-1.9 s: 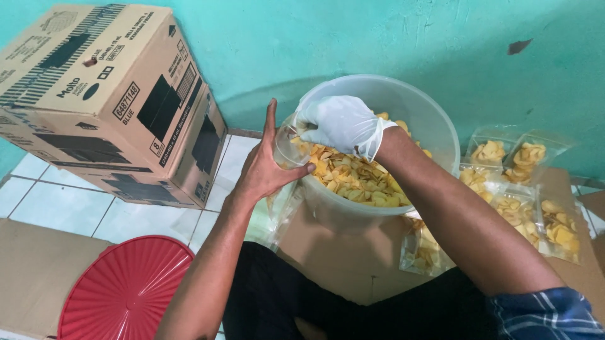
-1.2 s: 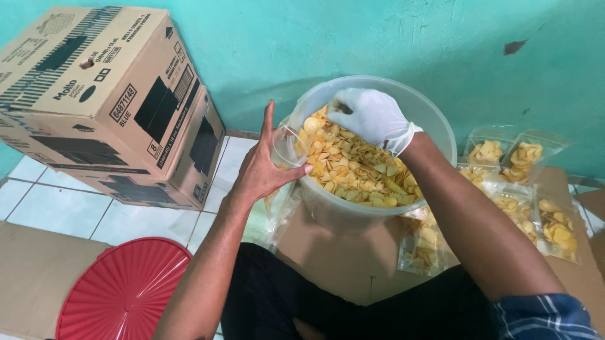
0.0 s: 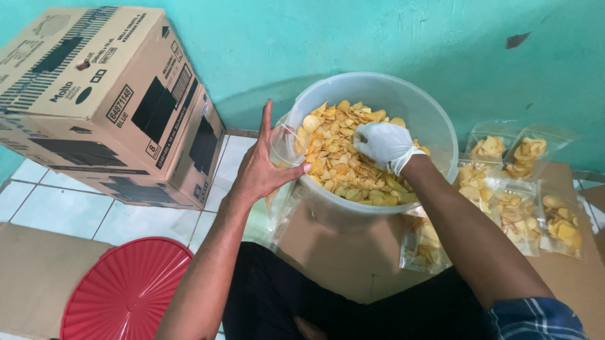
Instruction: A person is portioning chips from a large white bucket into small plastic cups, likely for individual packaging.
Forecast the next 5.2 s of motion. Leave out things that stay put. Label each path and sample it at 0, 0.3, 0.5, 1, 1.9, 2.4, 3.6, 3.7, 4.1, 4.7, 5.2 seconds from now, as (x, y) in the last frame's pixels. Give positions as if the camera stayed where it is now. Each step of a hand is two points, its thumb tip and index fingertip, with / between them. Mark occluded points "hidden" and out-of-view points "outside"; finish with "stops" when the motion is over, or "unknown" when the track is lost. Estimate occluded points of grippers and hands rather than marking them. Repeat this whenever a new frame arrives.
yellow chips: hidden (342, 112) (323, 110) (290, 134) hidden hidden hidden hidden hidden hidden hidden
yellow chips: hidden hidden hidden hidden hidden hidden (312, 117) (304, 120) (288, 141) hidden hidden
right hand: (355, 147)/(360, 143) (347, 117)/(353, 113) (331, 111)/(336, 107) (296, 133)/(303, 128) (347, 138)/(357, 139) (344, 160)/(351, 159) (325, 107)/(330, 108) (318, 109)/(323, 110) (300, 130)/(308, 130) (298, 121)/(307, 119) (350, 134)/(357, 132)

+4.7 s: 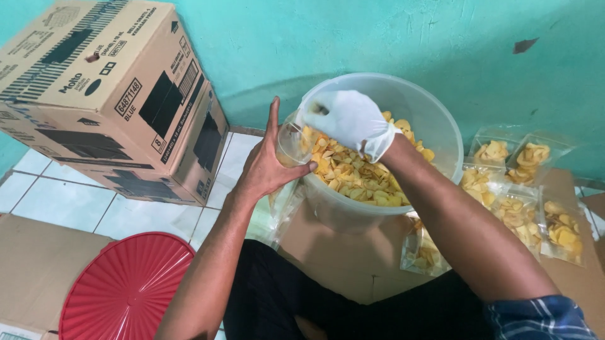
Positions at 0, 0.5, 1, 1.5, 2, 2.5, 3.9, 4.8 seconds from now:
yellow chips: hidden hidden hidden hidden (367, 142) (357, 114) (298, 138) hidden
right hand: (307, 119)/(315, 118) (356, 134)/(363, 133) (351, 170)/(353, 164) (360, 164)/(365, 160) (373, 140)/(380, 135) (368, 113)/(373, 109) (308, 135)/(315, 132) (331, 113)/(343, 116)

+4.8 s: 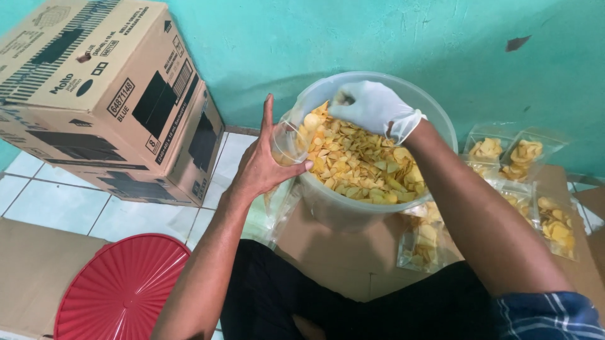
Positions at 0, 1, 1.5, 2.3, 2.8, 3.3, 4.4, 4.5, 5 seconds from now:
left hand: (311, 166)/(269, 99) (312, 165)/(270, 97) (314, 163)/(272, 97) (314, 163)/(272, 97) (314, 163)/(272, 94) (312, 157)/(272, 89) stops
right hand: (326, 111)/(338, 113) (377, 166)/(385, 155) (381, 142)/(387, 143) (381, 134)/(388, 133) (380, 134)/(386, 135) (381, 133)/(387, 134) (361, 110)/(367, 111) (345, 105)/(351, 103) (302, 118)/(306, 114)

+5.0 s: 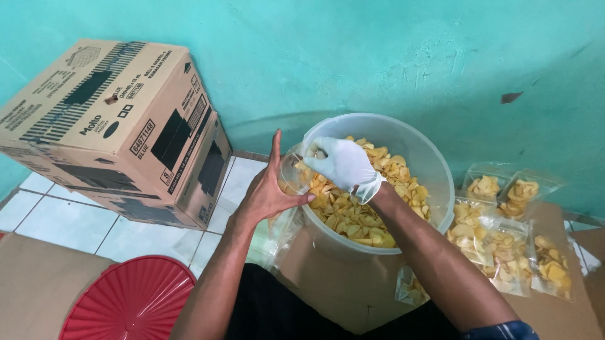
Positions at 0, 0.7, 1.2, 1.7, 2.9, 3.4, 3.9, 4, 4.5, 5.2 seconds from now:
yellow chips: hidden hidden hidden hidden (383, 153) (332, 143) (296, 167) (293, 170) hidden hidden
right hand: (308, 163)/(313, 159) (313, 160)/(317, 154) (392, 157)/(395, 157) (381, 168)/(387, 170) (389, 144)/(394, 144) (340, 136)/(345, 131) (301, 159)/(305, 155) (297, 162)/(303, 158) (336, 146)/(342, 144) (316, 182)/(328, 183)

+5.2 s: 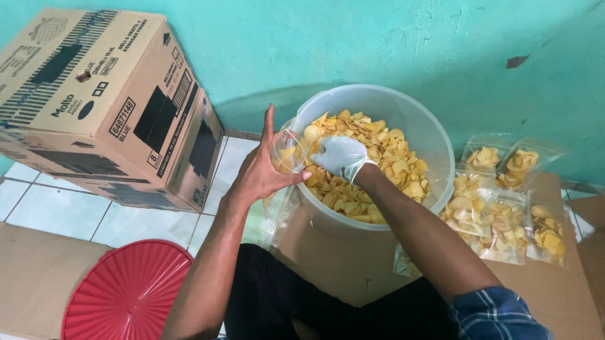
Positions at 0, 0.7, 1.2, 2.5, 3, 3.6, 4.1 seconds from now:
yellow chips: hidden (335, 126) (309, 122) hidden hidden hidden hidden
right hand: (312, 158)/(324, 159) (344, 127)/(352, 130) (321, 117)/(328, 121) (372, 131)/(378, 132) (393, 170)/(399, 165) (389, 182)/(393, 172) (389, 154)/(391, 147)

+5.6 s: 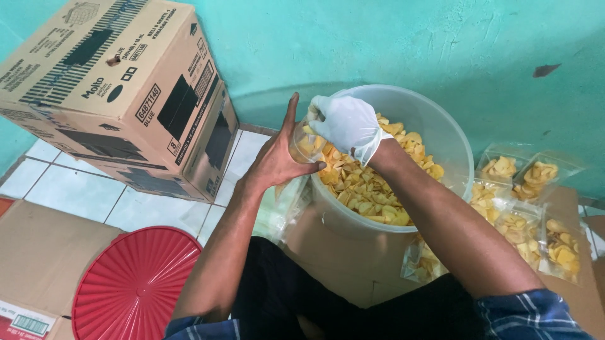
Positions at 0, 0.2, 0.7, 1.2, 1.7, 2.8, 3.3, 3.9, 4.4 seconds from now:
yellow chips: hidden hidden hidden hidden hidden hidden (394, 136) (352, 118) (317, 128)
right hand: (314, 126)/(318, 120) (314, 125)/(321, 119) (361, 122)/(366, 120) (388, 133)/(396, 134) (395, 159)/(405, 157) (410, 147)/(412, 146) (393, 132)/(395, 129) (355, 109)/(353, 106) (318, 116)/(322, 102)

